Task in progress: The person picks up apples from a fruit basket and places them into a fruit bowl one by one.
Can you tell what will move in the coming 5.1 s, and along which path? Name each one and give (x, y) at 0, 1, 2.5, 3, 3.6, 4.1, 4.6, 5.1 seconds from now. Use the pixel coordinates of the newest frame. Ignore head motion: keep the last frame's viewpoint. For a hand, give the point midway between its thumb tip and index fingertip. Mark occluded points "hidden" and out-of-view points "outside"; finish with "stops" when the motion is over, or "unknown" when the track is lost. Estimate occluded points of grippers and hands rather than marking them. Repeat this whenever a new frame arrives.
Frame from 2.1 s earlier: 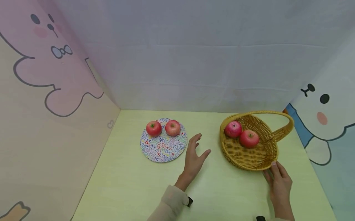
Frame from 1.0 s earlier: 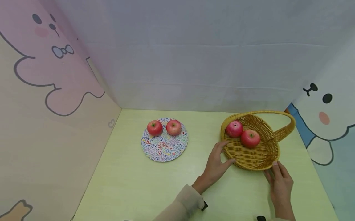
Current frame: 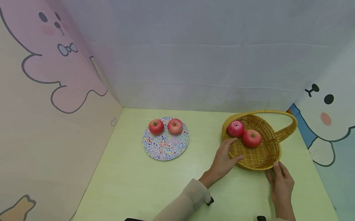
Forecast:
left hand: (240, 147) (248, 145) (251, 139) (252, 140) (251, 140) (253, 139) stops

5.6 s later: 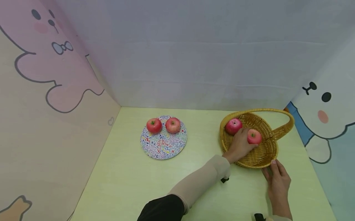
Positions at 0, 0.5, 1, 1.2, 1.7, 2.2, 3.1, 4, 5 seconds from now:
red apple with green stem: (254, 137) (256, 138) (256, 145) (255, 148) (246, 150) (236, 149) (210, 146) (182, 140) (162, 140)
left hand: (255, 137) (257, 137) (258, 144) (257, 147) (248, 150) (237, 149) (210, 145) (181, 139) (162, 139)

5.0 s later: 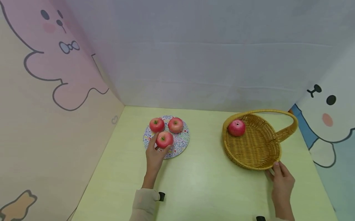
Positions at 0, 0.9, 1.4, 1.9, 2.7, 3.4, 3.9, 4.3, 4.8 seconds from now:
red apple with green stem: (164, 140) (158, 142) stops
left hand: (164, 139) (157, 141) (155, 141) (155, 142) (153, 142) (154, 142) (152, 141) (150, 138) (154, 137)

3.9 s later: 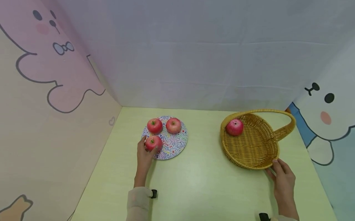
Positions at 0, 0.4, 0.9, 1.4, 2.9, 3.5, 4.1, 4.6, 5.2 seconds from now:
dark pink apple: (235, 127) (235, 127) (235, 127) (235, 127) (235, 127) (235, 127) (236, 127) (240, 129) (242, 132)
left hand: (150, 141) (147, 139) (152, 138) (168, 136) (232, 146) (245, 134) (243, 127) (243, 129) (247, 132)

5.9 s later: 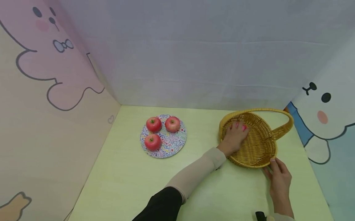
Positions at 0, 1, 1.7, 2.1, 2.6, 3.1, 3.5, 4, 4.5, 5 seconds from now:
dark pink apple: (240, 130) (244, 142) (227, 147) (216, 148) (206, 145) (194, 142) (188, 141) (181, 139) (178, 140) (176, 141)
left hand: (243, 135) (246, 143) (228, 147) (218, 147) (205, 144) (193, 141) (187, 141) (180, 140) (177, 140) (174, 141)

